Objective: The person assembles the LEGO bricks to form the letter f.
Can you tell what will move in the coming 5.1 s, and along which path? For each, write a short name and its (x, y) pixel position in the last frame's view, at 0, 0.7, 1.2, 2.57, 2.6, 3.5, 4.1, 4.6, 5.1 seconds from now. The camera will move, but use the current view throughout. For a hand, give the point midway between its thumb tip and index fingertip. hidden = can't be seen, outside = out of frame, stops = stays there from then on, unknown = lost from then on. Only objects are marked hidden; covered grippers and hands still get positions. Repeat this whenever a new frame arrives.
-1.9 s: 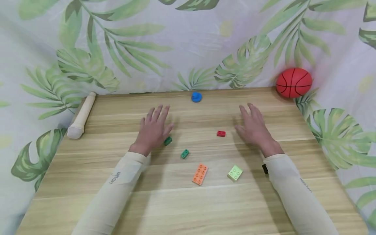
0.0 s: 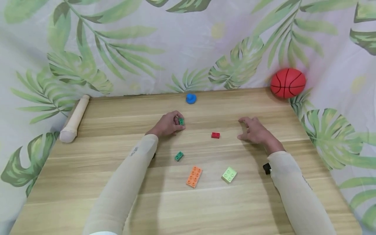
small red LEGO brick: (216, 135) (216, 135) (216, 135) (216, 135) (216, 135) (213, 132) (212, 133) (213, 133) (203, 127)
right hand: (231, 128) (231, 128) (230, 128) (214, 128) (213, 128) (206, 134) (203, 136) (204, 137) (195, 131)

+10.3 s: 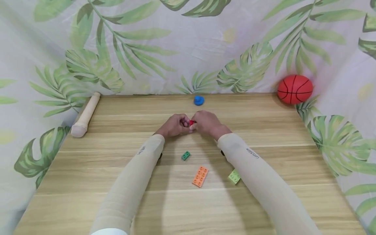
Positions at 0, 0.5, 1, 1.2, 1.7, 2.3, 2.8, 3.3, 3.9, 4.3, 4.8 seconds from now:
long orange LEGO brick: (200, 177) (200, 177) (200, 177) (200, 177) (200, 177) (200, 177) (200, 177) (199, 176) (197, 169) (197, 165) (199, 163)
right hand: (185, 129) (185, 128) (184, 127) (184, 126) (186, 129) (191, 151) (191, 167) (193, 174) (191, 168) (191, 165) (193, 163)

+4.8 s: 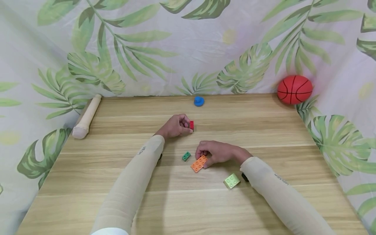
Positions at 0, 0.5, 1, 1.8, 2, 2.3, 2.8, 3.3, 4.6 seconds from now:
long orange LEGO brick: (199, 164) (199, 164) (198, 163) (196, 160) (196, 159) (196, 159) (197, 154) (200, 131) (193, 123)
right hand: (193, 163) (193, 163) (192, 163) (191, 159) (190, 158) (190, 159) (191, 153) (194, 132) (186, 123)

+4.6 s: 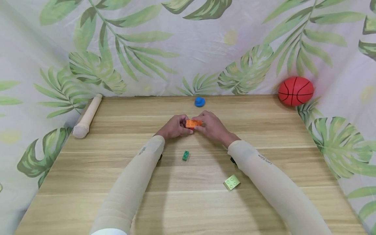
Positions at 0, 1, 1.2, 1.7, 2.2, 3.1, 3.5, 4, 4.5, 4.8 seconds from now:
right hand: (186, 123) (187, 124) (187, 124) (187, 124) (187, 124) (193, 127) (197, 135) (191, 142) (181, 148) (176, 154)

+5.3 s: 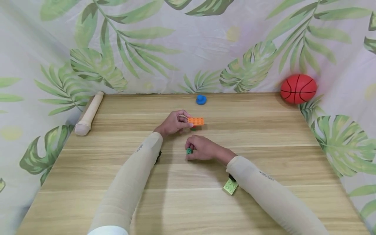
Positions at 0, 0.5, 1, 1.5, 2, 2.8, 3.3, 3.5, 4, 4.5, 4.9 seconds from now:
small dark green LEGO brick: (189, 151) (192, 154) (194, 146) (198, 122) (196, 118) stops
right hand: (180, 153) (183, 156) (186, 148) (188, 124) (187, 119) (185, 120) stops

